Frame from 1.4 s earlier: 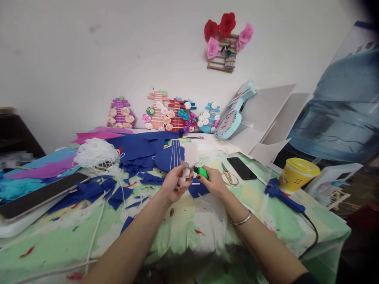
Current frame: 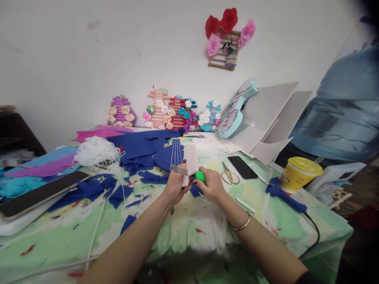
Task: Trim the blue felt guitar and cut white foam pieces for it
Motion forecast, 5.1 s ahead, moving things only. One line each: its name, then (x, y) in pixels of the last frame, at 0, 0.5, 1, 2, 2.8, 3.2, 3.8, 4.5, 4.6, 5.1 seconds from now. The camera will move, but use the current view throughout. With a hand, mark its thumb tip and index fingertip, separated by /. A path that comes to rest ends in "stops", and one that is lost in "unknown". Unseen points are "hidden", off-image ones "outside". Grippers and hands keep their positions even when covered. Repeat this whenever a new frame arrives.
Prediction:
green utility knife: (198, 175) (198, 174) (200, 172) (202, 171) (202, 172) (203, 169) stops
white foam piece: (189, 162) (187, 162) (186, 160) (188, 162) (192, 163) (190, 164) (187, 165) (184, 166) (182, 166) (185, 165)
left hand: (193, 163)/(191, 171) (192, 164)/(189, 172) (187, 162)/(183, 173) (193, 167)/(187, 176) (194, 166)/(191, 180) (192, 165)/(189, 176) (187, 163)/(192, 169) (183, 163)/(182, 169) (183, 163)/(181, 169) (185, 164)/(185, 170)
right hand: (192, 179)/(197, 178) (194, 178)/(198, 179) (196, 175)/(201, 179) (198, 174)/(203, 177) (196, 174)/(201, 177) (198, 172)/(202, 176) (200, 171)/(206, 174) (199, 171)/(205, 173) (198, 171)/(206, 173) (199, 172)/(207, 175)

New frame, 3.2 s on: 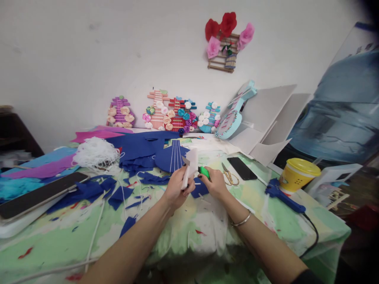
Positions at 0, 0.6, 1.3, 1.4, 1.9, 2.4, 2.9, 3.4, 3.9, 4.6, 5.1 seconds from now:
green utility knife: (203, 170) (204, 169) (204, 169) (203, 169) (205, 170) (198, 172) (190, 172) (190, 175) (189, 178) (201, 166) (200, 168)
white foam piece: (191, 165) (187, 166) (184, 167) (182, 167) (185, 166) (183, 161) (178, 157) (177, 156) (175, 154) (192, 161) (193, 162)
left hand: (192, 166)/(189, 177) (187, 164)/(192, 170) (184, 164)/(182, 170) (183, 165)/(182, 170) (185, 166)/(185, 171) (179, 159)/(183, 167) (173, 157)/(176, 166) (175, 159)/(175, 166) (174, 158)/(173, 163) (189, 166)/(189, 168) (189, 168)/(190, 168)
right hand: (198, 174)/(202, 177) (200, 173)/(205, 175) (199, 173)/(205, 174) (198, 173)/(206, 174) (198, 173)/(207, 176) (192, 174)/(198, 177) (190, 173)/(190, 183) (190, 173)/(192, 186) (188, 182)/(187, 185) (205, 171)/(202, 177) (204, 173)/(203, 177)

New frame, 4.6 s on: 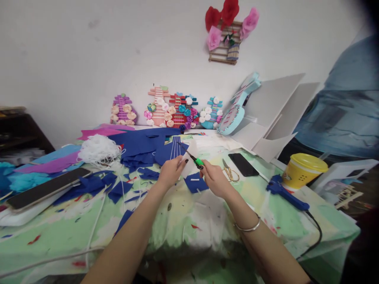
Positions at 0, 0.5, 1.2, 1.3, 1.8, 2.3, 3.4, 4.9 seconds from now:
green utility knife: (198, 162) (198, 164) (197, 164) (197, 165) (197, 166) (197, 168) (208, 161) (214, 162)
white foam piece: (189, 156) (191, 157) (189, 158) (188, 158) (184, 158) (186, 159) (182, 166) (194, 172)
left hand: (186, 162)/(187, 163) (187, 164)/(188, 163) (185, 164)/(185, 165) (183, 162)/(184, 165) (180, 160)/(179, 165) (184, 165)/(182, 170) (186, 156)/(187, 165) (198, 179)/(200, 173)
right hand: (201, 166)/(199, 172) (201, 168)/(200, 173) (200, 169)/(199, 172) (200, 169)/(199, 172) (200, 169)/(200, 174) (201, 171)/(201, 175) (204, 161)/(203, 165) (203, 169)/(204, 167)

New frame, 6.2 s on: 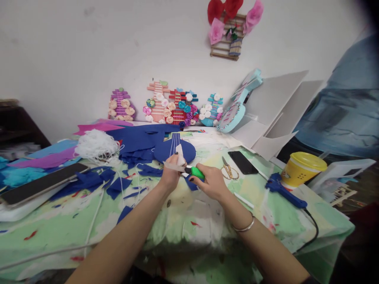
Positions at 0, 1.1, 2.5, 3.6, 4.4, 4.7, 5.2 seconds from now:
left hand: (186, 158)/(183, 165) (185, 157)/(182, 163) (187, 160)/(182, 166) (183, 159)/(181, 166) (179, 152)/(178, 165) (179, 154)/(181, 166) (186, 160)/(182, 167)

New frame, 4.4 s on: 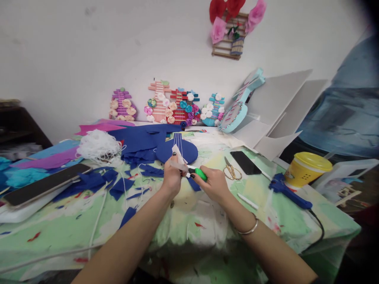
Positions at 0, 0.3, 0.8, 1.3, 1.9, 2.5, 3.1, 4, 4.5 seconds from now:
green utility knife: (198, 172) (197, 172) (197, 172) (198, 172) (199, 172) (199, 170) (202, 169) stops
white foam piece: (179, 158) (179, 158) (182, 159) (181, 159) (181, 157) (187, 160) (187, 159) (182, 158) (190, 162)
left hand: (183, 152)/(182, 166) (182, 154)/(184, 166) (189, 160)/(185, 168) (187, 163)/(185, 166) (187, 161)/(183, 169) (191, 159)/(186, 172) (190, 156)/(186, 171) (186, 157)/(182, 170) (193, 159)/(189, 173)
right hand: (193, 174)/(202, 180) (192, 173)/(201, 179) (192, 174)/(201, 179) (192, 173)/(201, 180) (194, 174)/(204, 180) (195, 172)/(204, 178) (197, 170)/(205, 177) stops

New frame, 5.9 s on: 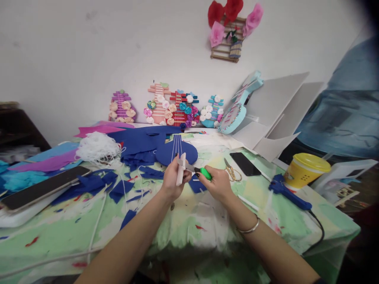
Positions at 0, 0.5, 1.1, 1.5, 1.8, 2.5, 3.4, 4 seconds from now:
white foam piece: (181, 169) (186, 171) (188, 173) (184, 172) (185, 172) (186, 173) (187, 174) (191, 177)
left hand: (182, 154)/(184, 165) (190, 159)/(187, 170) (190, 159)/(187, 170) (190, 161)/(184, 171) (192, 161)/(187, 170) (190, 158)/(186, 171) (191, 158)/(187, 172) (197, 162)/(191, 174)

